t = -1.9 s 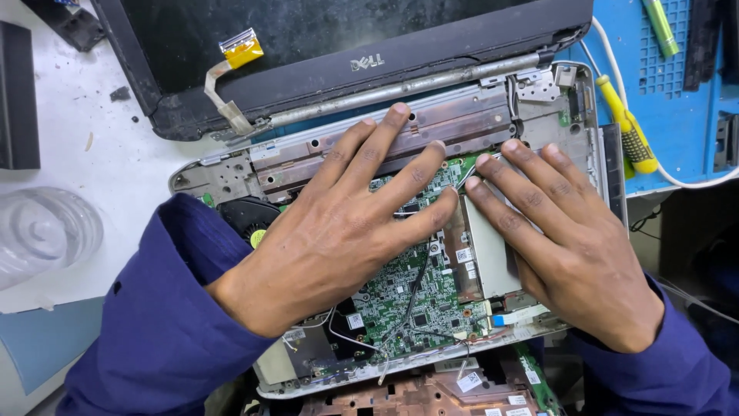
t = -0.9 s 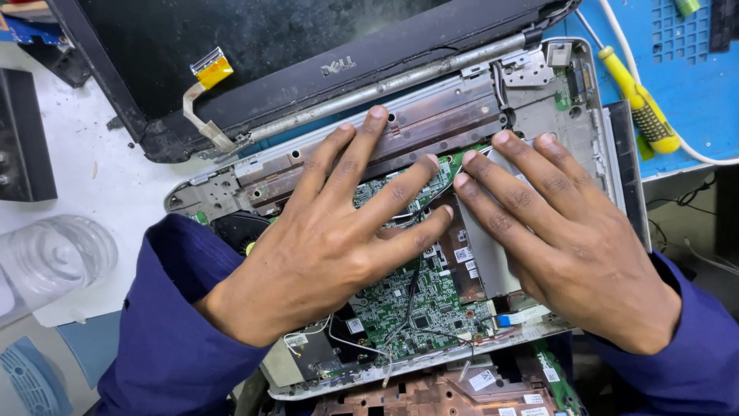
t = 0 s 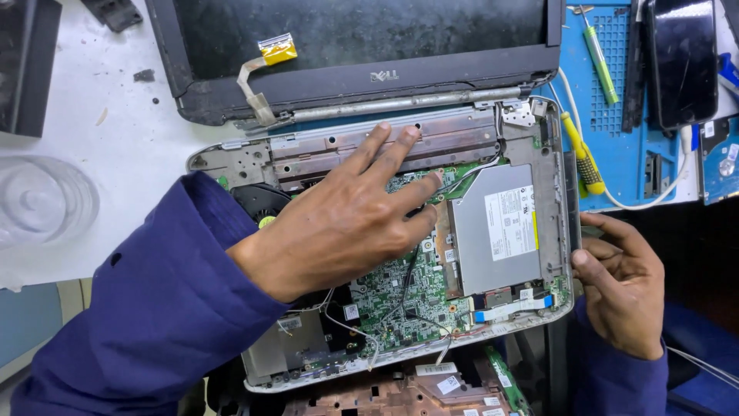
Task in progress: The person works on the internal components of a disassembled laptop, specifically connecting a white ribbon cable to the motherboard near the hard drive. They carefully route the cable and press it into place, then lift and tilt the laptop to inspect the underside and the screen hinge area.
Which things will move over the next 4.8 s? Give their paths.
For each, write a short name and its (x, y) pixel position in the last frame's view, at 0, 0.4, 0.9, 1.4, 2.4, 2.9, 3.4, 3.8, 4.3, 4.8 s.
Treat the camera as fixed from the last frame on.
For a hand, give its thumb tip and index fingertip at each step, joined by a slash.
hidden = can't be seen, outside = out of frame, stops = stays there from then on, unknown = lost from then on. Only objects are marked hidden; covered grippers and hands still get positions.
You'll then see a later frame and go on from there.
silver optical drive with white and yellow label: (506, 228) (494, 229) (494, 229) (487, 227) (502, 231) (512, 234) stops
bundle of thin white and black antenna wires: (445, 192) (446, 192) (453, 186) (448, 180) (463, 199) (470, 203) (468, 203) (477, 205) (488, 209) (477, 206)
left hand: (402, 219)/(426, 207) (407, 219)/(420, 210) (400, 213)/(451, 190) (401, 210)/(448, 183) (437, 196)/(433, 182) (444, 203)/(439, 188) (422, 203)/(423, 196) (448, 199)/(442, 190) (429, 189)/(460, 201) (435, 183)/(471, 193)
right hand: (573, 256)/(582, 217) (553, 273)/(572, 217) (553, 269)/(571, 217) (555, 267)/(571, 212) (573, 230)/(566, 216) (577, 227)/(573, 203) (573, 228)/(572, 203) stops

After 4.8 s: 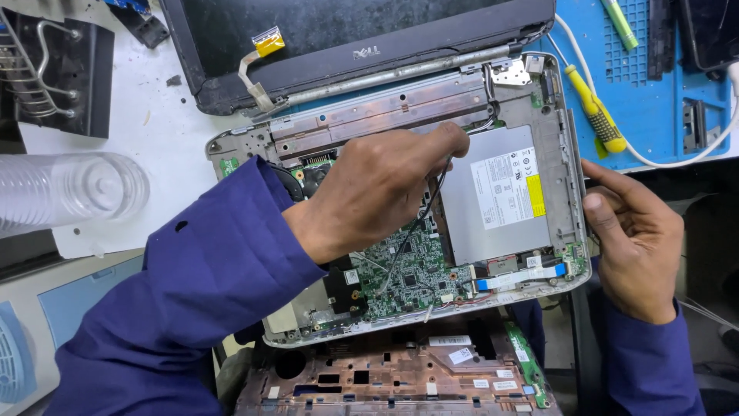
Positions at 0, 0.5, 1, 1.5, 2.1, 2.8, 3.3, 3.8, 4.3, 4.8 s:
silver optical drive with white and yellow label: (499, 194) (500, 196) (492, 195) (483, 196) (490, 197) stops
bundle of thin white and black antenna wires: (448, 164) (455, 150) (443, 153) (428, 149) (407, 165) (407, 165) (456, 130) (466, 121) (475, 116) (486, 115)
left hand: (421, 149)/(452, 155) (418, 152)/(457, 160) (385, 161)/(434, 161) (374, 164)/(431, 165) (364, 212)/(371, 148) (405, 243)/(429, 184) (431, 159)/(445, 155) (429, 136)/(437, 161) (459, 148)/(448, 154) (450, 132)/(451, 145)
right hand: (586, 196)/(588, 163) (586, 197)/(592, 163) (566, 228)/(582, 164) (567, 226)/(579, 164) (568, 226)/(579, 193) (518, 178)/(520, 161) (504, 133)/(490, 123) (500, 113)/(493, 105) (502, 107)/(498, 106) (496, 110)/(500, 108)

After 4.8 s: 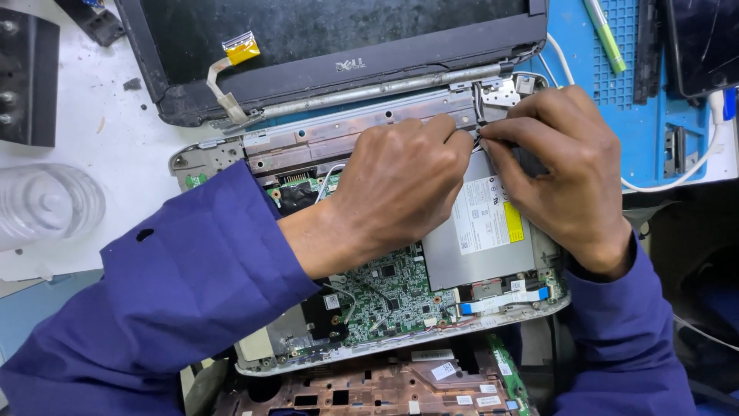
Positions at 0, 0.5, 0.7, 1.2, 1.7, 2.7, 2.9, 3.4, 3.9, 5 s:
bundle of thin white and black antenna wires: (476, 144) (455, 155) (437, 161) (449, 159) (449, 154) (434, 171) (435, 176) (436, 175) (439, 168) (440, 168)
left hand: (437, 154)/(437, 168) (429, 160)/(436, 164) (417, 162)/(418, 168) (426, 172)/(415, 187) (425, 167)/(421, 178) (428, 181)/(420, 177) (433, 191)/(425, 187) (436, 210)/(429, 180) (422, 173)/(439, 149) (434, 178)/(418, 188)
right hand: (485, 134)/(488, 133) (505, 145)/(476, 143) (508, 145)/(469, 145) (483, 163)/(465, 149) (477, 166)/(467, 145) (479, 166)/(447, 150) (485, 166)/(447, 153) (473, 166)/(450, 152) (481, 156)/(460, 146) (470, 164)/(459, 149)

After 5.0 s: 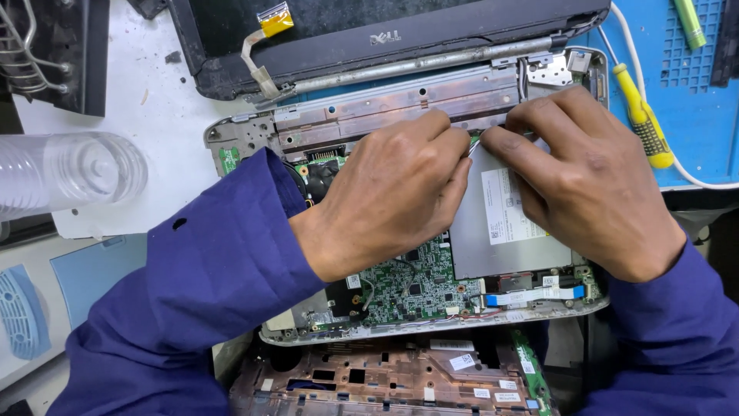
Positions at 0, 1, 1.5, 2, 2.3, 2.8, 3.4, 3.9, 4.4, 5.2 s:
bundle of thin white and black antenna wires: (472, 148) (472, 151) (469, 155) (466, 159) (467, 156) (470, 157) (472, 159) (470, 163) stops
left hand: (465, 159)/(447, 169) (457, 178)/(468, 168) (456, 175)/(465, 162) (453, 179)/(454, 172) (451, 171)/(453, 169) (437, 171)/(443, 194) (462, 177)/(452, 184) (435, 178)/(435, 199) (446, 179)/(452, 179) (428, 185)/(438, 202)
right hand: (506, 147)/(496, 130) (505, 140)/(494, 136) (499, 142)/(482, 139) (518, 119)/(485, 144) (515, 131)/(485, 136) (504, 134)/(484, 139) (505, 139)/(488, 148) (500, 142)/(488, 151) (505, 151)/(485, 149) (508, 164)/(485, 160)

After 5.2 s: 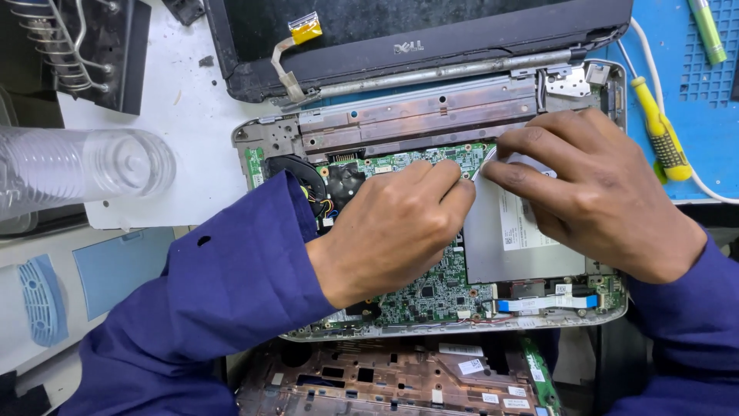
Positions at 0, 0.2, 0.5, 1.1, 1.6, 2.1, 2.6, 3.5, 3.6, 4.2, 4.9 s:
bundle of thin white and black antenna wires: (477, 173) (480, 171) (485, 168) (478, 163) (467, 166) (476, 158) (468, 167) (480, 165) (480, 164) (487, 163) (476, 175)
left hand: (437, 188)/(446, 205) (451, 186)/(456, 201) (462, 185)/(453, 209) (446, 185)/(439, 206) (434, 192)/(440, 199) (427, 196)/(447, 179) (430, 186)/(435, 194) (421, 184)/(444, 193) (424, 184)/(447, 187) (443, 183)/(466, 175) (441, 186)/(439, 208)
right hand: (516, 171)/(494, 167) (513, 175)/(493, 165) (514, 177)/(492, 165) (555, 173)/(506, 155) (613, 156)/(551, 142) (576, 147)/(528, 138) (524, 155)/(494, 149) (519, 162)/(492, 162) (520, 161)/(493, 161) (526, 165)/(493, 162) (521, 173)/(491, 165)

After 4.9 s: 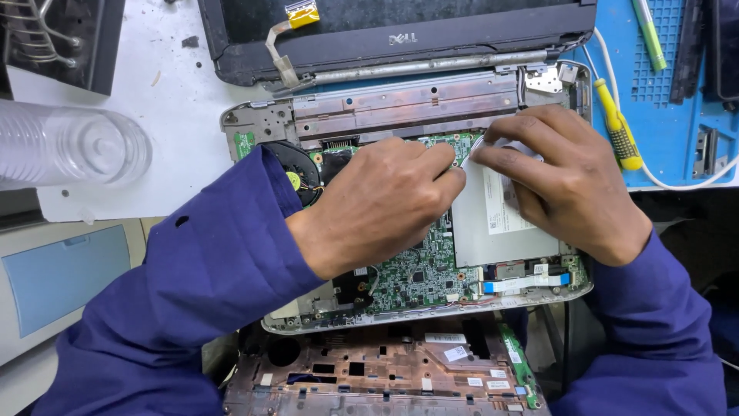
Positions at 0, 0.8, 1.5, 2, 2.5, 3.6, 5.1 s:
bundle of thin white and black antenna wires: (465, 161) (475, 158) (472, 157) (468, 171) (434, 167) (437, 143) (479, 156)
left hand: (433, 171)/(431, 193) (436, 166)/(438, 190) (424, 166)/(447, 163) (437, 175)/(476, 143) (397, 206)/(418, 173) (389, 160)/(391, 162) (447, 193)/(460, 160)
right hand: (506, 158)/(478, 152) (510, 159)/(483, 154) (508, 160)/(478, 161) (468, 174)/(474, 162) (479, 171)/(455, 153) (463, 167)/(459, 157) (481, 157)/(477, 159)

